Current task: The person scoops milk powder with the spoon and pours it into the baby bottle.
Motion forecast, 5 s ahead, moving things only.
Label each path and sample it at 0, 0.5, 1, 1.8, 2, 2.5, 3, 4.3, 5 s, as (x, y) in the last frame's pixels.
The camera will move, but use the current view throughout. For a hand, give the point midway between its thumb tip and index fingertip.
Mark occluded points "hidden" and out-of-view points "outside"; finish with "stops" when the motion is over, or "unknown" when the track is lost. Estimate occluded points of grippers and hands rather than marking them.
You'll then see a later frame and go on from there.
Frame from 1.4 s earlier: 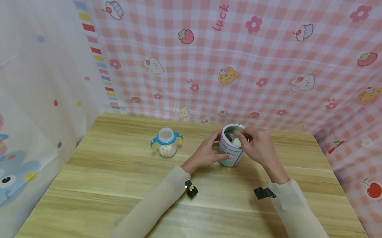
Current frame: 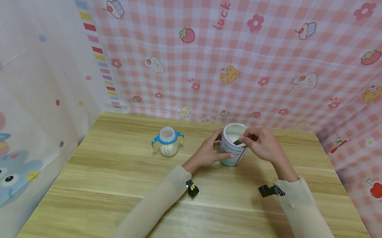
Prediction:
metal measuring spoon: (239, 141) (240, 139) (241, 138) (243, 134) (243, 134) (244, 133) (244, 131) (231, 126) (218, 125)
left hand: (228, 140) (228, 140) (228, 140) (228, 140) (228, 140) (228, 140) (228, 140) (202, 124) (179, 121)
right hand: (237, 139) (243, 135) (247, 135) (254, 133) (253, 134) (253, 132) (254, 132) (242, 126) (230, 124)

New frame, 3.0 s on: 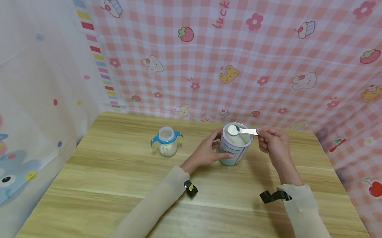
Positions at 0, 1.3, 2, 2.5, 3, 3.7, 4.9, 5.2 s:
metal measuring spoon: (244, 131) (230, 126) (218, 125) (209, 125) (198, 125) (183, 125) (174, 129) (174, 130)
left hand: (227, 140) (201, 124) (178, 120) (169, 124) (167, 130) (167, 135) stops
right hand: (253, 131) (241, 126) (229, 124) (220, 122) (209, 121) (194, 120) (181, 125) (178, 126)

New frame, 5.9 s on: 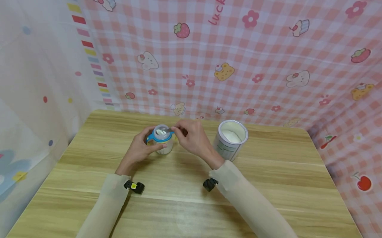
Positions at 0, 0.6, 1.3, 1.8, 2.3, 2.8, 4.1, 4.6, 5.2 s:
metal measuring spoon: (169, 130) (168, 131) (168, 133) (168, 133) (168, 134) (167, 134) (171, 131) (177, 127) (188, 123)
right hand: (173, 129) (173, 134) (172, 137) (173, 137) (173, 138) (173, 141) (179, 132) (187, 127) (199, 124)

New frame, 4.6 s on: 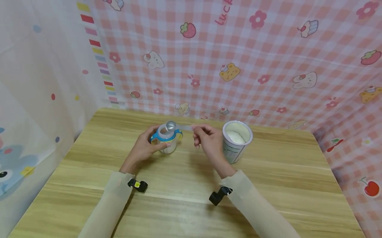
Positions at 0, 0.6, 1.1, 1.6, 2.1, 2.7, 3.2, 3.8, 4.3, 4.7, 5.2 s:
metal measuring spoon: (181, 127) (192, 123) (206, 119) (222, 117) (237, 116) (245, 122) (245, 128) (243, 130) (242, 132) (242, 132) (238, 137)
left hand: (167, 135) (168, 135) (166, 130) (170, 123) (181, 122) (200, 129) (211, 135) (218, 139) (226, 140) stops
right hand: (191, 127) (204, 124) (218, 120) (233, 118) (248, 118) (254, 123) (252, 127) (247, 129) (244, 132) (243, 134) (238, 137)

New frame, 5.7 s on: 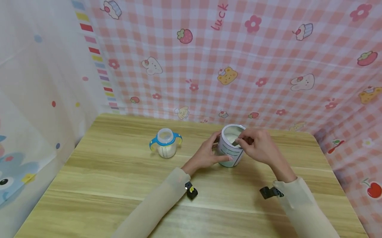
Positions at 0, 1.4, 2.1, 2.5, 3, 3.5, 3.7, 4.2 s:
metal measuring spoon: (236, 143) (240, 141) (243, 138) (244, 136) (244, 134) (243, 132) (243, 130) (235, 127)
left hand: (226, 143) (227, 143) (227, 143) (227, 143) (226, 143) (224, 136) (222, 133) (210, 128)
right hand: (234, 141) (245, 137) (251, 135) (253, 135) (254, 134) (254, 131) (253, 130) (246, 127)

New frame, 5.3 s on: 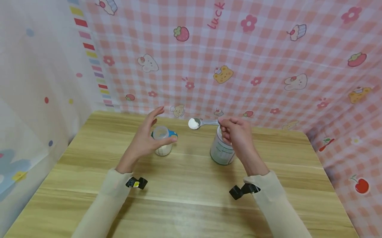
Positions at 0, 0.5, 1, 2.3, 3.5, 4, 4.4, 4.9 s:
metal measuring spoon: (205, 123) (192, 123) (182, 124) (169, 130) (167, 133) (167, 135) (167, 135) (170, 133)
left hand: (170, 123) (164, 128) (161, 133) (163, 138) stops
right hand: (217, 122) (204, 121) (195, 123) (178, 128) (174, 138) (176, 139) (174, 139) (176, 135)

